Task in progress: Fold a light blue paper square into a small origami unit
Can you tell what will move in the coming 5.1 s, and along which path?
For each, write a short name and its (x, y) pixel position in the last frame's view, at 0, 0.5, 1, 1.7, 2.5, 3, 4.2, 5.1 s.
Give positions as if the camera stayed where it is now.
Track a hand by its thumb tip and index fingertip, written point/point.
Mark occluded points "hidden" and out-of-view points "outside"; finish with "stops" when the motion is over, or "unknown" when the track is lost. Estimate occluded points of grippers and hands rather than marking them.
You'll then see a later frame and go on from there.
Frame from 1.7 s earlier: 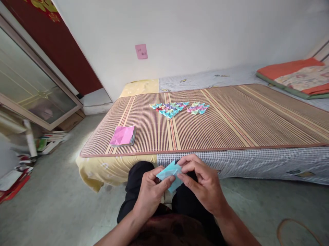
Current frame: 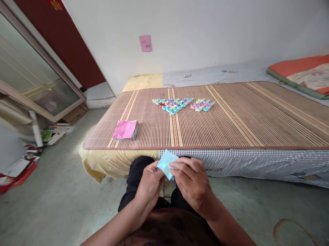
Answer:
light blue origami paper: (168, 163) (168, 163) (167, 162) (165, 160) (159, 158) (162, 157) (167, 159) (165, 160)
left hand: (174, 167)/(167, 173) (173, 168)/(167, 167) (170, 167)/(167, 165) (158, 160)/(162, 161) (163, 161)/(160, 159) (165, 162)/(164, 161) (166, 161)/(164, 171) (170, 163)/(168, 160)
right hand: (176, 171)/(167, 172) (178, 169)/(169, 173) (179, 169)/(169, 173) (176, 169)/(165, 171) (174, 166)/(168, 159) (168, 160)/(168, 166) (167, 163)/(171, 166) (171, 161)/(172, 164)

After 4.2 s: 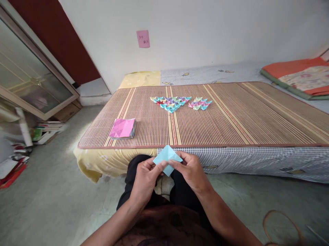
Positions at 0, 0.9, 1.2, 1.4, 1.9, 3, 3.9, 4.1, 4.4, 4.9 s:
light blue origami paper: (168, 158) (166, 159) (168, 158) (167, 157) (168, 158) (173, 160) (171, 163) (172, 159) (175, 158) (174, 158)
left hand: (167, 160)/(165, 170) (171, 162)/(169, 159) (173, 161)/(170, 159) (172, 159)/(168, 162) (173, 162)/(170, 163) (173, 161)/(179, 167) (171, 157)/(171, 155) (172, 155)/(173, 156) (174, 155)/(177, 157) (178, 157)/(180, 157)
right hand: (167, 162)/(172, 164) (172, 159)/(173, 162) (172, 160)/(175, 164) (176, 156)/(178, 167) (176, 158)/(174, 162) (183, 163)/(178, 163) (176, 169)/(171, 167) (178, 166)/(175, 166) (177, 161)/(178, 165) (176, 162)/(179, 167)

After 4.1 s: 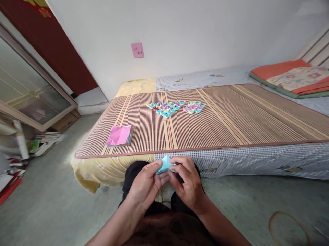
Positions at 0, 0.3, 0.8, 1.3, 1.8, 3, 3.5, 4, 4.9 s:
light blue origami paper: (166, 165) (168, 163) (168, 163) (168, 164) (168, 164) (170, 172) (167, 164) (169, 170) (178, 168)
left hand: (165, 160)/(167, 161) (166, 160)/(169, 162) (171, 162)/(173, 161) (171, 161)/(173, 162) (170, 161)/(173, 163) (179, 173)/(173, 179) (169, 165)/(166, 173) (177, 171)/(174, 177) (172, 169)/(176, 176)
right hand: (172, 171)/(168, 171) (171, 166)/(172, 170) (170, 167)/(173, 172) (171, 168)/(174, 173) (171, 168)/(172, 172) (171, 165)/(172, 170) (167, 166)/(172, 173) (176, 164)/(175, 166) (179, 159)/(179, 168)

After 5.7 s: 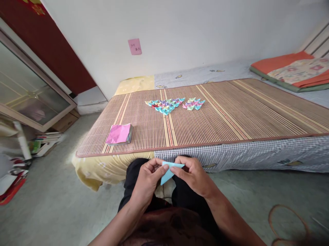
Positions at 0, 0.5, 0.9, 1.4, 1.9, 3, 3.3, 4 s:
light blue origami paper: (170, 171) (175, 173) (169, 161) (168, 159) (171, 164) (179, 168) (175, 171) (168, 164)
left hand: (170, 164)/(166, 170) (172, 166)/(169, 171) (165, 159)/(163, 166) (165, 159)/(162, 162) (169, 161)/(167, 162) (185, 180)/(181, 160) (182, 171)/(186, 171) (172, 164)/(170, 161)
right hand: (169, 167)/(180, 174) (179, 157)/(186, 173) (168, 172)/(175, 179) (171, 171)/(180, 181) (173, 165)/(177, 170) (179, 163)/(173, 163) (179, 165)/(171, 163) (179, 170)/(171, 167)

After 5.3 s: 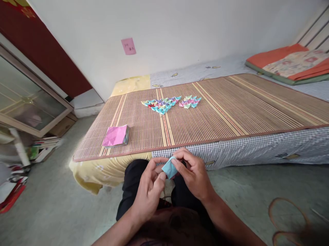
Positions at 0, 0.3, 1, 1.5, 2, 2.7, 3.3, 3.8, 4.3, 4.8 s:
light blue origami paper: (170, 168) (168, 171) (172, 172) (171, 169) (173, 171) (174, 177) (174, 176) (168, 168) (169, 166) (170, 169)
left hand: (166, 169)/(169, 165) (170, 165)/(171, 177) (167, 163)/(166, 181) (167, 163)/(169, 176) (173, 165)/(171, 179) (177, 168)/(173, 179) (170, 180)/(176, 170) (167, 173)/(170, 166) (167, 167)/(170, 167) (168, 165)/(165, 169)
right hand: (173, 159)/(172, 165) (169, 162)/(167, 166) (171, 161)/(170, 168) (174, 161)/(172, 164) (174, 161)/(173, 167) (172, 162)/(172, 170) (170, 160)/(171, 166) (176, 163)/(170, 158) (174, 166)/(174, 170) (174, 166)/(175, 170)

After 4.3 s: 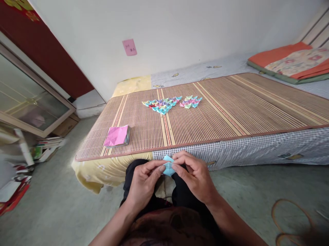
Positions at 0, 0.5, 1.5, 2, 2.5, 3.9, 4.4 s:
light blue origami paper: (169, 166) (170, 169) (170, 172) (171, 177) (173, 175) (176, 174) (176, 171)
right hand: (173, 166)/(174, 170) (174, 165)/(175, 170) (174, 168)/(176, 173) (174, 169)/(174, 168) (175, 163)/(180, 174) stops

